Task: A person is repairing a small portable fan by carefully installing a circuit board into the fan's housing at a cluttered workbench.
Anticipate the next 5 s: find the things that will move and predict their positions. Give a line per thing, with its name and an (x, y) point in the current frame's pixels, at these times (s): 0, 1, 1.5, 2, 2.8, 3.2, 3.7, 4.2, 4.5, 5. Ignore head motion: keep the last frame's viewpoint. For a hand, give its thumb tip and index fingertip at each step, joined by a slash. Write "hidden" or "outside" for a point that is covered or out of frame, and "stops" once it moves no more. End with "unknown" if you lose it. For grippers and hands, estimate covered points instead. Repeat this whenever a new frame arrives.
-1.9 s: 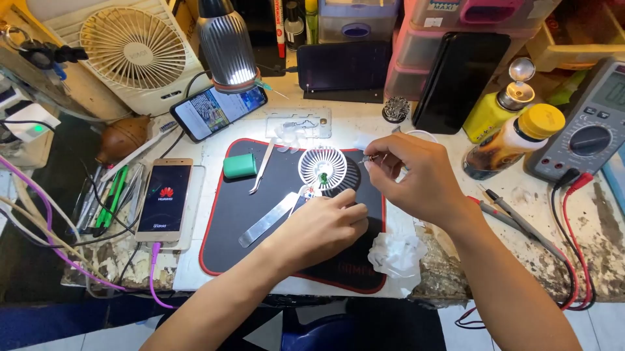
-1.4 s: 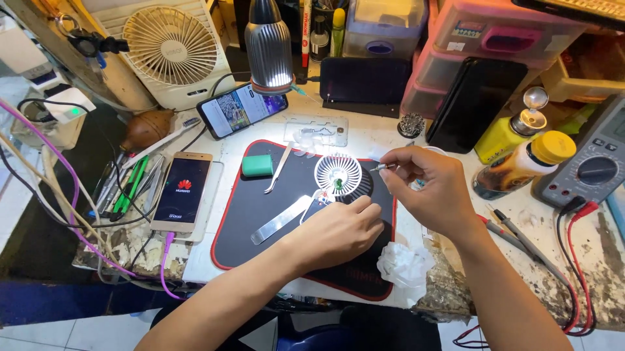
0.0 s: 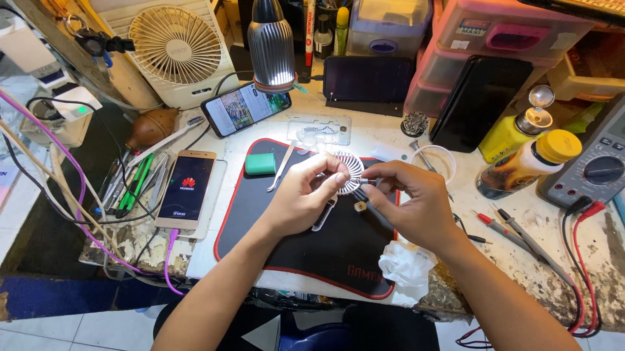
left hand: (344, 175)/(350, 180) (347, 176)/(348, 174) (345, 180)/(349, 184) (345, 182)/(347, 187) (352, 177)/(356, 167) (351, 180)/(350, 173) (350, 181)/(352, 178) (351, 187)/(350, 164) (344, 196)/(348, 169) (340, 196)/(347, 179)
right hand: (366, 189)/(364, 171) (365, 191)/(362, 174) (365, 193)/(359, 176) (364, 197)/(358, 179) (363, 185)/(361, 168) (365, 185)/(362, 168) (364, 189)/(361, 172) (365, 181)/(362, 168) (367, 183)/(365, 164) (357, 191)/(351, 176)

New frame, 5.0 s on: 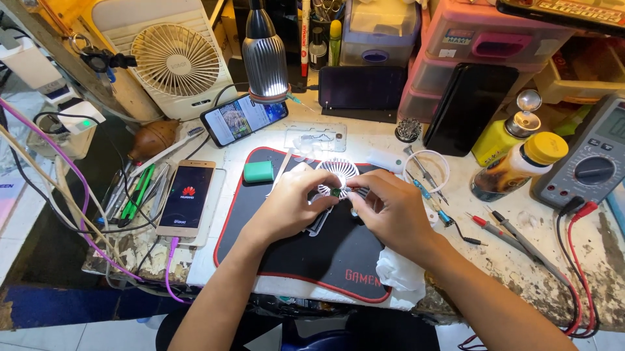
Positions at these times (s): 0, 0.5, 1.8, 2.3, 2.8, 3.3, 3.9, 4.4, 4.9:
right hand: (351, 195)/(345, 181) (346, 203)/(340, 189) (345, 201)/(340, 191) (346, 201)/(338, 191) (345, 203)/(339, 195) (348, 197)/(342, 191) (349, 192)/(359, 208) (353, 192)/(353, 195) (352, 198)/(344, 193)

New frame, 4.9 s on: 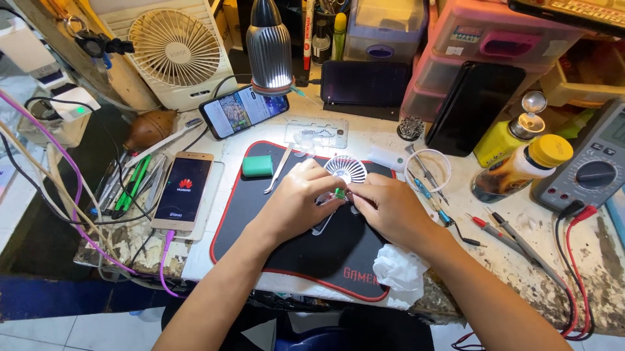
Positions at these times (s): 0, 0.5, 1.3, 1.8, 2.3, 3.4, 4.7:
small green circuit board: (340, 193) (339, 191) (339, 190) (339, 190) (341, 190) (336, 190) (330, 182)
left hand: (339, 200)/(346, 187) (337, 201)/(343, 182) (338, 203)/(342, 181) (336, 200)/(342, 183) (334, 199)/(345, 182) (338, 200)/(342, 188) (331, 190)/(332, 175)
right hand: (353, 195)/(345, 189) (355, 194)/(347, 184) (353, 197)/(349, 185) (353, 196)/(345, 182) (352, 199)/(347, 188) (351, 192)/(344, 182) (343, 179)/(336, 174)

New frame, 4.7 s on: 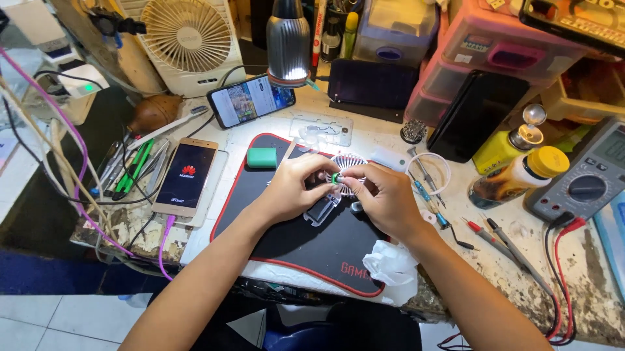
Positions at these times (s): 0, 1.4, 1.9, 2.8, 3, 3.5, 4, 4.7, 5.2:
small green circuit board: (335, 178) (320, 168) (319, 166) (320, 166) (320, 168) (321, 172) (322, 177) stops
left hand: (335, 186)/(337, 172) (322, 178)/(324, 163) (321, 177)/(324, 162) (320, 173)/(323, 163) (320, 176)/(323, 166) (321, 181)/(322, 171) (322, 181)/(324, 173) (325, 181)/(328, 167) (325, 181)/(329, 168)
right hand: (348, 176)/(341, 170) (332, 162)/(323, 156) (331, 162)/(321, 158) (331, 163)/(322, 160) (332, 163)/(324, 160) (334, 169)/(326, 165) (336, 171)/(330, 171) (337, 176)/(329, 167) (338, 177)/(331, 169)

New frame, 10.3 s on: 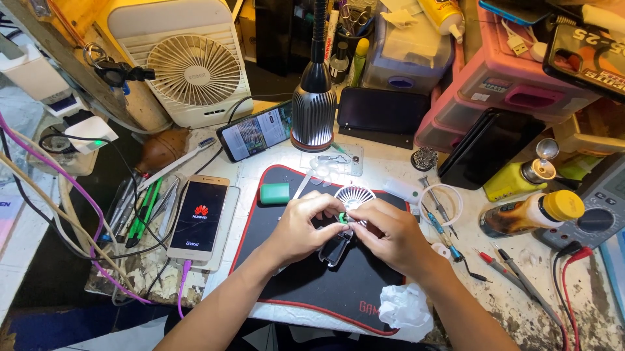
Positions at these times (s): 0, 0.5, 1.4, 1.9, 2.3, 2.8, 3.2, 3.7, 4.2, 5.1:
right hand: (353, 220)/(344, 214) (354, 218)/(347, 214) (359, 220)/(349, 210) (356, 218)/(347, 215) (357, 209)/(357, 224) (358, 214)/(349, 213) (360, 208)/(351, 209) (355, 207)/(349, 206) (357, 206)/(347, 205) (350, 209)/(353, 218)

